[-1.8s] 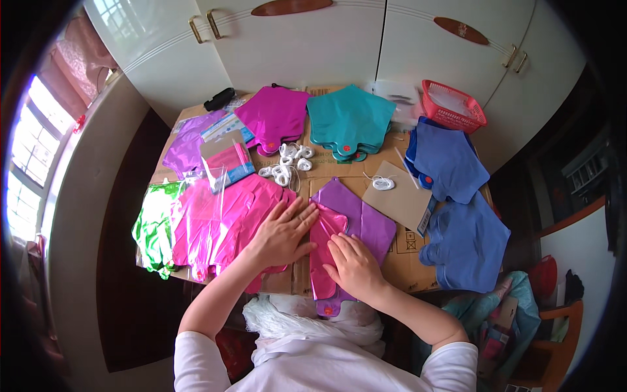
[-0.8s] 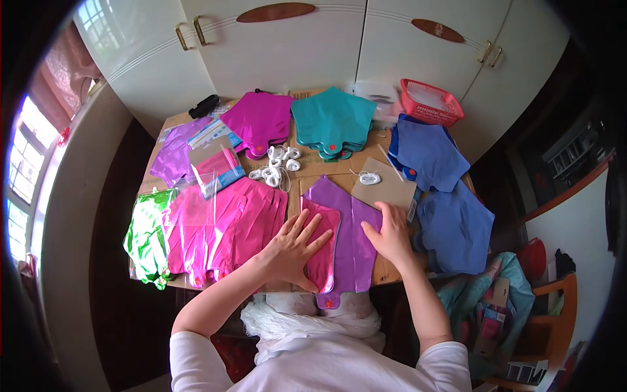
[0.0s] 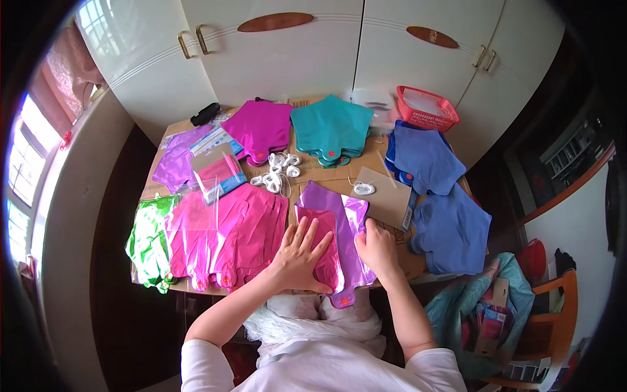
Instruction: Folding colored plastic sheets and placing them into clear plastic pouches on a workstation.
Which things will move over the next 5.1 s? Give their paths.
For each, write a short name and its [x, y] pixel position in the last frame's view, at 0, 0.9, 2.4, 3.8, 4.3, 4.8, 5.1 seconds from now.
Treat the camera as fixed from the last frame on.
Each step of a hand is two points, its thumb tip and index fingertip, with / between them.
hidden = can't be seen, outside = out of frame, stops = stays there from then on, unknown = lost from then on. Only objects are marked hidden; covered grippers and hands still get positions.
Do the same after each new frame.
pink and purple foil sheets: [335, 241] [327, 241] [325, 242] [325, 243] [322, 241] [325, 240] [319, 233]
left hand: [329, 289]/[330, 232] [316, 221]/[310, 222] [329, 232]/[333, 203] [331, 231]/[330, 197] [306, 238]/[291, 217] [315, 247]/[301, 243] [308, 235]/[294, 227]
right hand: [360, 233]/[367, 231] [330, 264]/[332, 240] [327, 268]/[327, 245] [339, 263]/[332, 252] [338, 263]/[330, 251] [336, 263]/[329, 251] [331, 253]/[322, 243]

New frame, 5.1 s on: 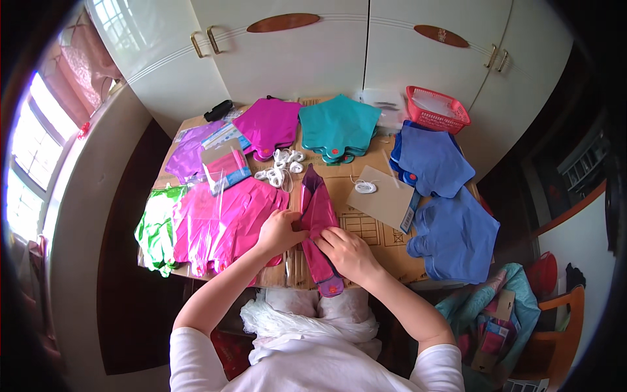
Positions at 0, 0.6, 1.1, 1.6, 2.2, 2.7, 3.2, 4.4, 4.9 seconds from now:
pink and purple foil sheets: [319, 229] [325, 246] [328, 255] [329, 259] [333, 261] [331, 262] [327, 262] [331, 244] [333, 252]
left hand: [308, 231]/[295, 222] [306, 237]/[305, 232] [299, 246]/[318, 235] [305, 254]/[320, 237] [303, 257]/[320, 239] [304, 258]/[318, 240] [308, 270]/[312, 235] [310, 239]/[311, 239] [311, 241]/[310, 235]
right hand: [328, 250]/[320, 240] [332, 246]/[326, 236] [338, 246]/[335, 239] [343, 240]/[339, 233] [340, 234]/[335, 232] [322, 256]/[324, 226] [322, 265]/[324, 226] [346, 232]/[344, 232] [344, 230]/[343, 225]

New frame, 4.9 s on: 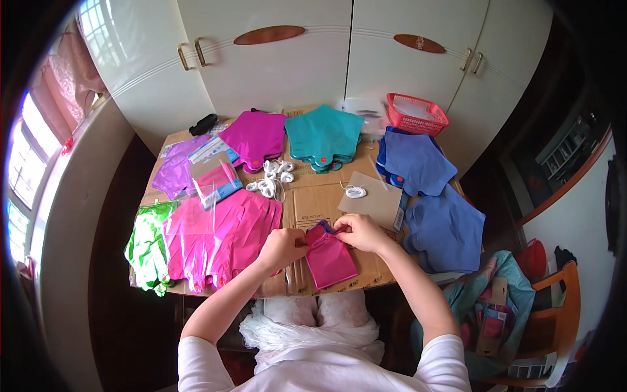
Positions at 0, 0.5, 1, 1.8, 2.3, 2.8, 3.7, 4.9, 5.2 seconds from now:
pink and purple foil sheets: [329, 257] [336, 263] [334, 263] [332, 264] [344, 304] [368, 230] [382, 223] [359, 225] [346, 248]
cardboard backing card with blue strip: [373, 200] [373, 200] [373, 200] [373, 200] [372, 200] [341, 248] [346, 248] [341, 253] [347, 255]
left hand: [307, 248]/[304, 242] [310, 265]/[311, 259] [310, 272]/[314, 260] [309, 278]/[315, 256] [400, 230]/[404, 211] [324, 272]/[328, 258] [340, 259]/[346, 256] [330, 282]/[332, 259] [319, 280]/[322, 266]
right hand: [337, 235]/[335, 230] [341, 237]/[341, 240] [337, 251]/[334, 241] [333, 280]/[323, 248] [353, 306]/[341, 292] [367, 230]/[362, 228] [384, 219]/[377, 214] [361, 222]/[354, 215] [348, 241]/[339, 232]

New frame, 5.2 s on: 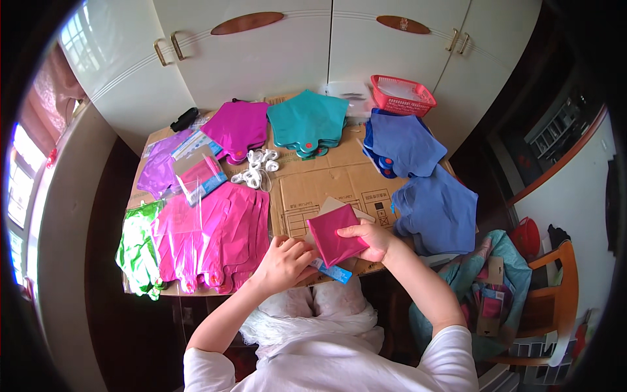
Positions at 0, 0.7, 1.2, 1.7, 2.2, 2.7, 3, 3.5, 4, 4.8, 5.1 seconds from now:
pink and purple foil sheets: [338, 235] [337, 246] [334, 245] [332, 244] [330, 251] [330, 251] [331, 246] [333, 243] [334, 249] [333, 242] [329, 235]
cardboard backing card with blue strip: [339, 242] [337, 237] [338, 237] [333, 237] [332, 239] [335, 238] [334, 237] [336, 235] [334, 237] [333, 234] [330, 227]
clear plastic pouch: [350, 100] [350, 100] [350, 100] [350, 100] [350, 100] [350, 100] [350, 100] [350, 100] [350, 100] [351, 96] [328, 113]
left hand: [313, 270]/[315, 256] [311, 266]/[316, 253] [324, 285]/[326, 263] [328, 290]/[327, 263] [329, 292]/[330, 264] [320, 274]/[327, 261] [320, 271]/[325, 259] [320, 272]/[327, 257] [325, 284]/[328, 270] [332, 271]/[333, 265] [321, 263]/[329, 251]
right hand: [340, 228]/[330, 219] [332, 249]/[326, 240] [329, 247]/[324, 236] [332, 226]/[326, 208] [325, 245]/[311, 222] [324, 249]/[311, 221] [327, 245]/[316, 213] [335, 177]/[325, 161] [359, 110]/[356, 111] [368, 89]/[371, 89] [347, 126]/[347, 127]

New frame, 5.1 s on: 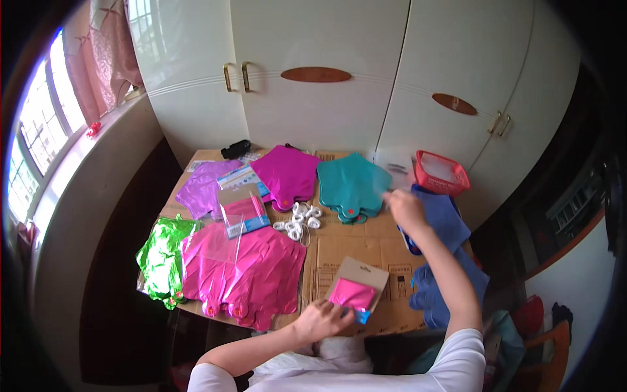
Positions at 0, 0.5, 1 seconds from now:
pink and purple foil sheets: [352, 296] [338, 290] [344, 298]
cardboard backing card with blue strip: [356, 290] [340, 285] [346, 292]
clear plastic pouch: [376, 186] [365, 254] [367, 261]
left hand: [339, 319]/[349, 310] [328, 311]/[335, 303] [336, 321]/[342, 314]
right hand: [388, 199]/[388, 199] [369, 257]/[365, 253] [360, 266]/[360, 267]

